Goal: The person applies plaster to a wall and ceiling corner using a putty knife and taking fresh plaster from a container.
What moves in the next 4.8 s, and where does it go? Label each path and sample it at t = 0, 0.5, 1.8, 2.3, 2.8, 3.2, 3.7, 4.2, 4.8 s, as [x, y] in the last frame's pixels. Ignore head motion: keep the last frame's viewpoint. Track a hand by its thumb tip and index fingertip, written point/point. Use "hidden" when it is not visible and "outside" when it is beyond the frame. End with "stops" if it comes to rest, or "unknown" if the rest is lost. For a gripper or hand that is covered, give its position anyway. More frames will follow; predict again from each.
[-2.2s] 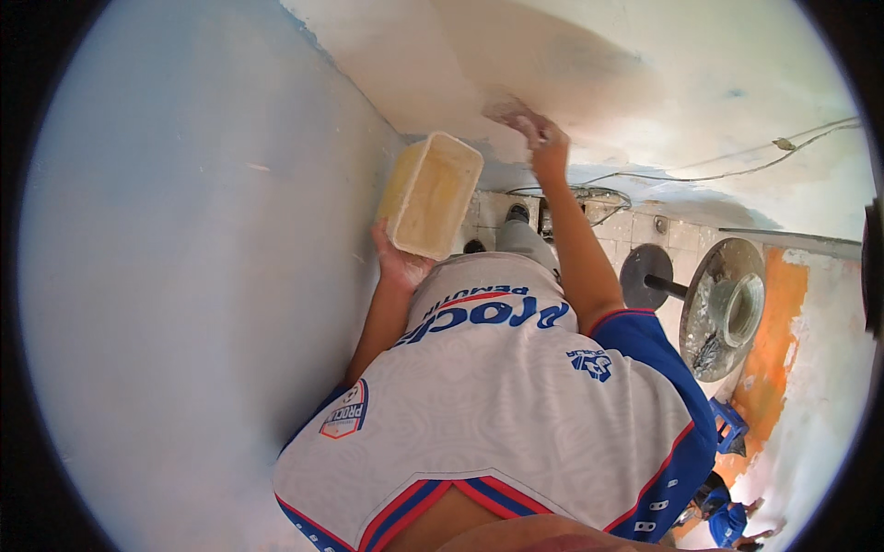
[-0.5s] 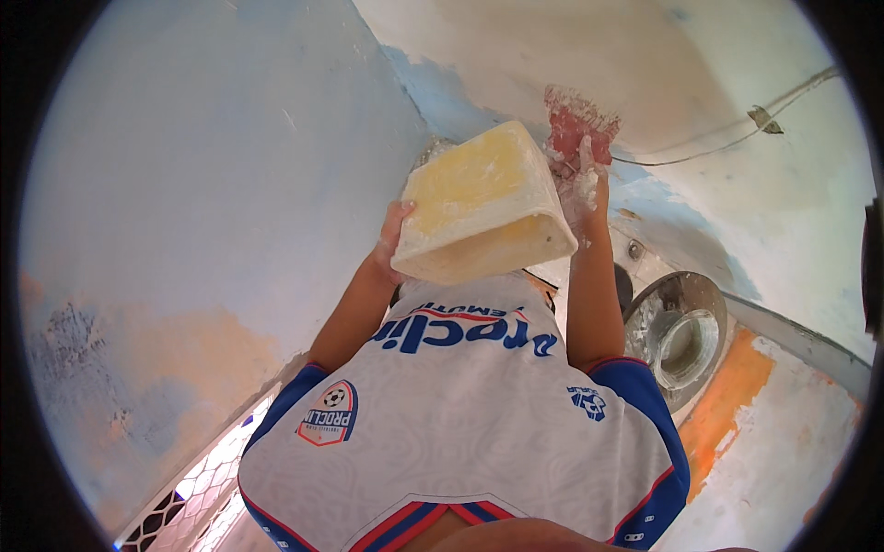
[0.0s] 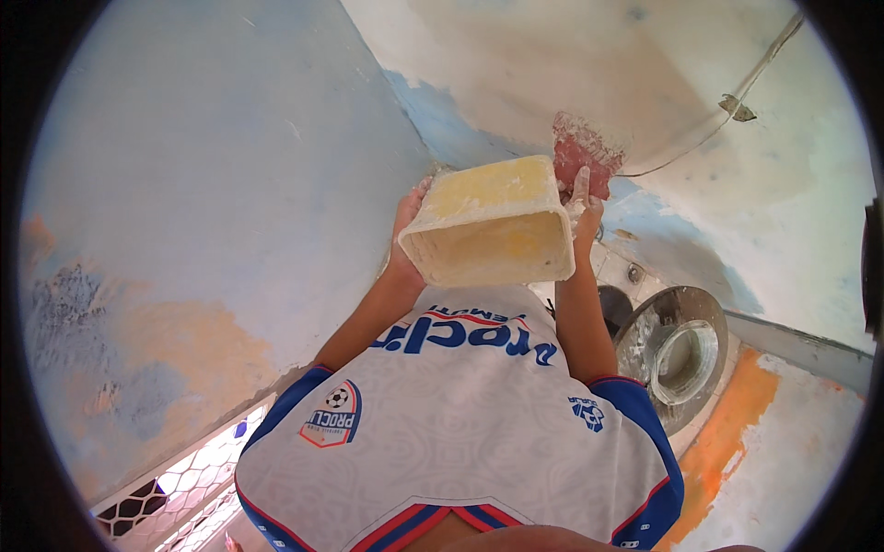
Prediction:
yellowish plastic plaster container: [489, 224] [491, 230] [487, 137] [472, 127] [408, 156] [387, 150] [370, 147] [359, 140] [389, 105]
red putty knife: [586, 155] [564, 158] hidden hidden [600, 116] [379, 128] [314, 136] [324, 121] [367, 85]
left hand: [422, 188]/[460, 180] [454, 235]/[434, 190] [384, 131]/[430, 100] [372, 153]/[422, 120] [339, 144]/[383, 118] [314, 134]/[363, 103] [301, 128]/[354, 103] [295, 123]/[350, 99] [333, 100]/[377, 87]
right hand: [583, 167]/[558, 183] [567, 172]/[550, 189] [547, 150]/[547, 129] [529, 168]/[537, 142] [600, 141]/[611, 126] [390, 138]/[390, 114] [319, 147]/[325, 130] [328, 137]/[332, 115] [390, 118]/[368, 89]

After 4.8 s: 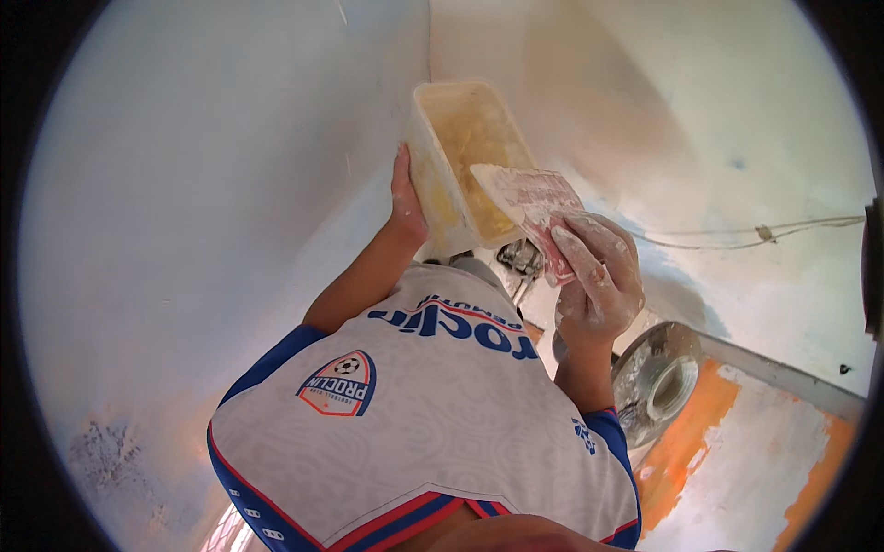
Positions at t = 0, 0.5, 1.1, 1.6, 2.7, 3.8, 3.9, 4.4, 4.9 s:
yellowish plastic plaster container: [470, 166] [460, 172] [462, 140] [457, 129] hidden [440, 133] [443, 132] [438, 131] [436, 133]
red putty knife: [536, 207] [641, 107] outside hidden hidden hidden hidden hidden outside
left hand: [400, 146]/[452, 136] [395, 163]/[434, 144] [399, 126]/[439, 113] [399, 111]/[442, 100] unknown
right hand: [557, 255]/[554, 227] [654, 117]/[660, 90] outside unknown

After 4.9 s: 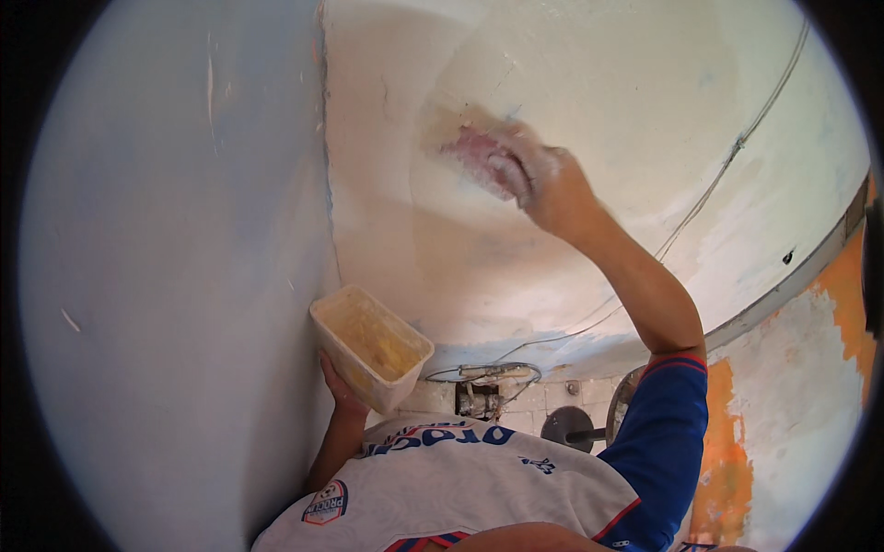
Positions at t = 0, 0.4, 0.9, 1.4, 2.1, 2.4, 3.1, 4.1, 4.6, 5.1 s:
yellowish plastic plaster container: [371, 346] [370, 347] [372, 349] [370, 351] [367, 353] [365, 354] [367, 357] [504, 378] [584, 415] [575, 416]
red putty knife: [483, 156] [502, 137] [514, 124] [598, 80] [494, 140] [476, 158] [568, 127] [575, 384] [623, 412] [630, 417]
right hand: [511, 143]/[499, 112] [542, 118]/[542, 89] [549, 122]/[548, 101] [599, 89]/[606, 71] [524, 144]/[526, 122] [518, 144]/[520, 128] [596, 140]/[603, 127] [595, 382]/[595, 368] [628, 419]/[630, 405] [642, 419]/[643, 408]

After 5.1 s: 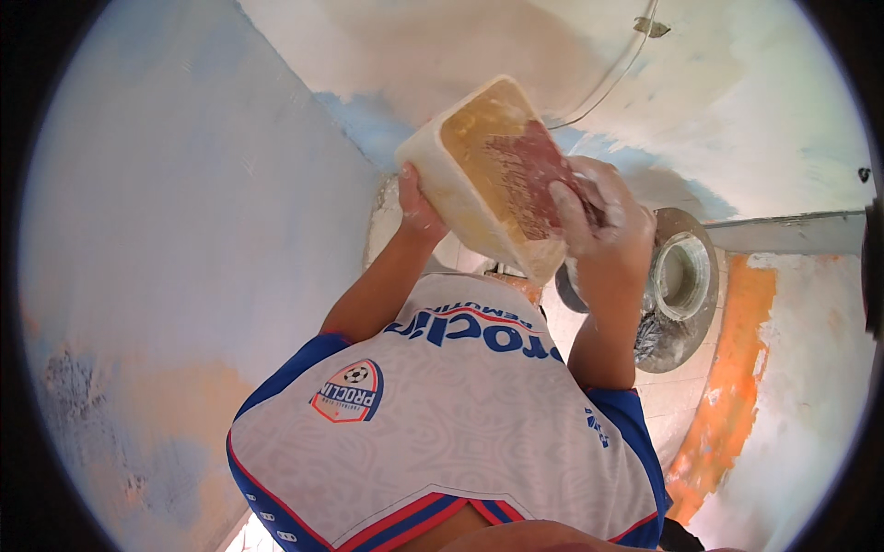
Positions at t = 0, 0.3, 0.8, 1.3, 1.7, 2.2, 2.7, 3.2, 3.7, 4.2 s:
yellowish plastic plaster container: [483, 177] [417, 148] [365, 134] [378, 126] [393, 124] [413, 133] [423, 128] [437, 125] [431, 116] [360, 115]
red putty knife: [536, 177] [511, 103] [566, 43] [587, 17] [572, 5] [566, 8] [585, 1] outside outside [582, 21]
left hand: [397, 161]/[440, 120] [352, 142]/[398, 118] [313, 124]/[348, 107] [323, 116]/[361, 103] [344, 122]/[381, 102] [363, 140]/[392, 114] [372, 135]/[401, 110] [388, 128]/[419, 106] [379, 116]/[413, 97] [314, 116]/[351, 97]
right hand: [561, 188]/[566, 170] [552, 130]/[573, 101] [589, 57]/[598, 48] [616, 21]/[620, 12] [594, 17]/[594, 8] [594, 12]/[599, 4] [596, 7]/outside [605, 3]/outside [601, 9]/[604, 5] [616, 27]/[620, 21]

